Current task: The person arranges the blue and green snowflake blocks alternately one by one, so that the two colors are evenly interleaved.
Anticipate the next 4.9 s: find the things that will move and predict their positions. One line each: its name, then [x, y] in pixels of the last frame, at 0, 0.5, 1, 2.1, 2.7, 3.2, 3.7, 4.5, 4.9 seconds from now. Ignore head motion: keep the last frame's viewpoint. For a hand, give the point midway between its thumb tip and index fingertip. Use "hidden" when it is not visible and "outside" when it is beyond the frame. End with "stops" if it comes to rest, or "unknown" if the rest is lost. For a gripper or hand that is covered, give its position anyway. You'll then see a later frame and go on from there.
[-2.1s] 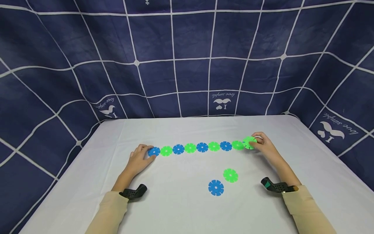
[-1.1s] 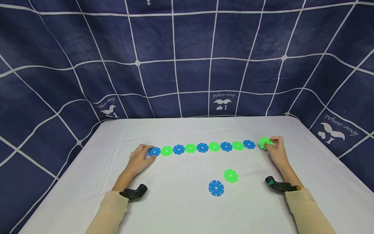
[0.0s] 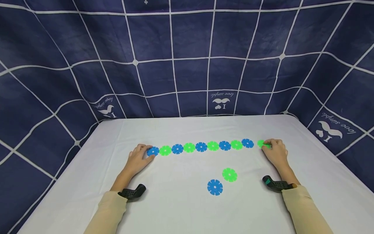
right hand: [266, 145] [263, 144] [263, 144] [263, 145] [263, 144] [250, 134] [226, 143] [210, 179] [207, 193]

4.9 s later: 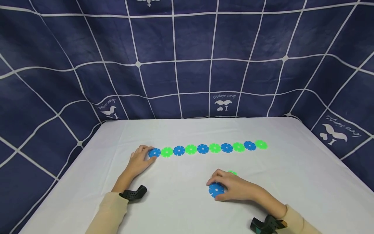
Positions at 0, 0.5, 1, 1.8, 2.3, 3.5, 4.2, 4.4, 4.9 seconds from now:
blue snowflake block: [216, 190] [216, 190] [216, 191] [223, 177] [239, 162] [274, 143] [280, 146] [278, 146] [274, 147]
right hand: [208, 195] [212, 193] [214, 194] [221, 176] [235, 159] [278, 142] [286, 148] [285, 147] [280, 149]

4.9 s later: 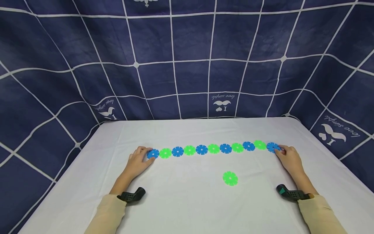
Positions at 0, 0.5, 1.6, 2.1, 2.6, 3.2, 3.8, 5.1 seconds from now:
green snowflake block: [230, 178] [230, 178] [230, 178] [230, 178] [230, 178] [230, 178] [230, 177] [238, 168]
right hand: [279, 150] [278, 149] [273, 149] [272, 147] [254, 145] [229, 165] [229, 177] [237, 167]

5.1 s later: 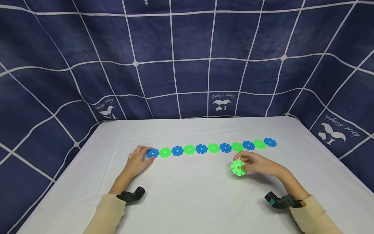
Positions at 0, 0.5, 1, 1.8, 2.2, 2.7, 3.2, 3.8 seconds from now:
green snowflake block: [238, 168] [259, 150] [274, 141] [287, 146] [286, 147] [285, 147] [286, 143] [282, 141]
right hand: [237, 167] [257, 148] [279, 140] [293, 148] [291, 150] [288, 151] [287, 149] [284, 147]

